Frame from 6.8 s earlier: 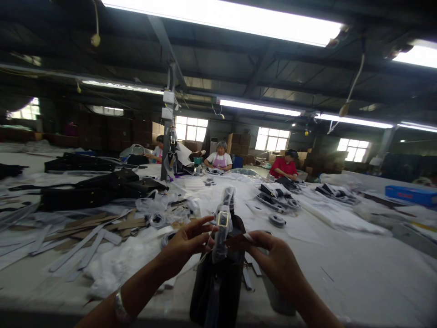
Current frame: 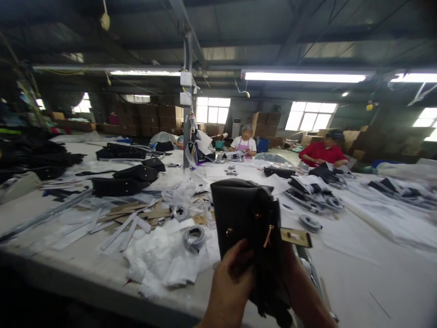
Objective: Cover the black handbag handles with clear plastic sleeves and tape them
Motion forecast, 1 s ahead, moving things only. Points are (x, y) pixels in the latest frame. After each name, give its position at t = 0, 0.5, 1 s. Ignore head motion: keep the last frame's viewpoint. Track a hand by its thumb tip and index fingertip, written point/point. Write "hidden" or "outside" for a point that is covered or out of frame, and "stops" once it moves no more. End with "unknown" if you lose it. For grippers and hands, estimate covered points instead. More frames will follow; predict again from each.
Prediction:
black handbag with gold clasp: (249, 239) (229, 243) (241, 243)
left hand: (257, 270)/(245, 243) (234, 278)/(240, 252) (239, 239)/(243, 238)
right hand: (280, 237)/(264, 222) (247, 259)/(244, 239) (265, 237)/(252, 232)

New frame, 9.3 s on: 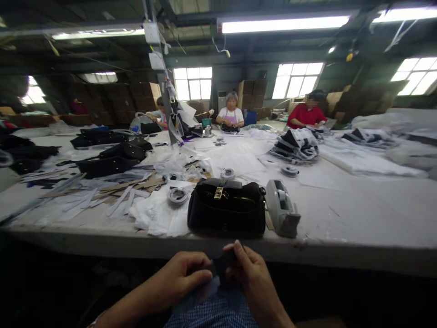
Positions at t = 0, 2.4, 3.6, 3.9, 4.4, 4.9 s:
black handbag with gold clasp: (226, 210) (226, 210) (226, 210) (226, 210) (226, 210) (235, 212)
black strap in clear plastic sleeve: (205, 282) (223, 320) (250, 298) (262, 289) (236, 208) (218, 195)
left hand: (214, 269)/(210, 280) (168, 297)/(179, 281) (220, 308)/(237, 297) (251, 293)/(263, 287) (263, 210)/(260, 202) (261, 186)/(257, 183)
right hand: (237, 241)/(226, 248) (289, 317)/outside outside/(326, 319) (304, 292)/(295, 276) (285, 200)/(276, 197) (265, 196)/(263, 188)

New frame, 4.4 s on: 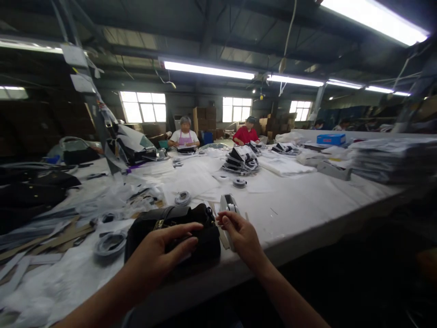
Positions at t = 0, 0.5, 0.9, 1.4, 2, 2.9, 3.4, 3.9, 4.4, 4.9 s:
black handbag with gold clasp: (174, 239) (181, 245) (181, 246) (183, 249) (181, 248) (178, 251) (178, 254) stops
black strap in clear plastic sleeve: (171, 244) (152, 232) (154, 225) (156, 223) (160, 224) (158, 229) (158, 249) (156, 256) (166, 242) (166, 240)
left hand: (198, 237)/(201, 226) (201, 209)/(200, 205) (204, 209)/(202, 205) (204, 211)/(205, 208) (208, 213)/(205, 214) (203, 218)/(201, 216) (205, 218)/(204, 217) (203, 222)/(202, 220) (210, 219)/(203, 221) (206, 223)/(204, 224)
right hand: (223, 217)/(218, 215) (210, 217)/(207, 208) (209, 220)/(207, 212) (208, 221)/(207, 212) (206, 224)/(209, 211) (202, 228)/(208, 214) (206, 226)/(209, 213) (204, 230)/(205, 220) (207, 229)/(209, 220) (205, 233)/(208, 222)

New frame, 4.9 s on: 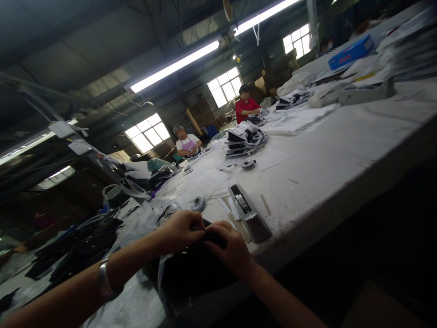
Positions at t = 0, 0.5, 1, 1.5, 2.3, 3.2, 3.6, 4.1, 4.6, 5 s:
black handbag with gold clasp: (193, 271) (195, 269) (193, 272) (190, 272) (193, 270) (199, 267) (202, 267) stops
black strap in clear plastic sleeve: (162, 269) (159, 273) (159, 275) (154, 295) (159, 302) (155, 293) (161, 289) (166, 285) (170, 289) (170, 299)
left hand: (203, 234)/(202, 235) (201, 238)/(201, 235) (200, 237)/(196, 236) (204, 247)/(210, 232) (203, 256)/(206, 246) (198, 245)/(196, 249) (202, 244)/(196, 251) (206, 244)/(200, 241) (207, 246)/(201, 245) (205, 251)/(202, 245)
right hand: (208, 243)/(206, 232) (207, 242)/(208, 234) (207, 246)/(205, 235) (208, 246)/(209, 238) (251, 249)/(252, 252) (217, 246)/(214, 243) (209, 245)/(207, 243) (211, 246)/(209, 243) (213, 248)/(214, 241) (213, 251)/(215, 246)

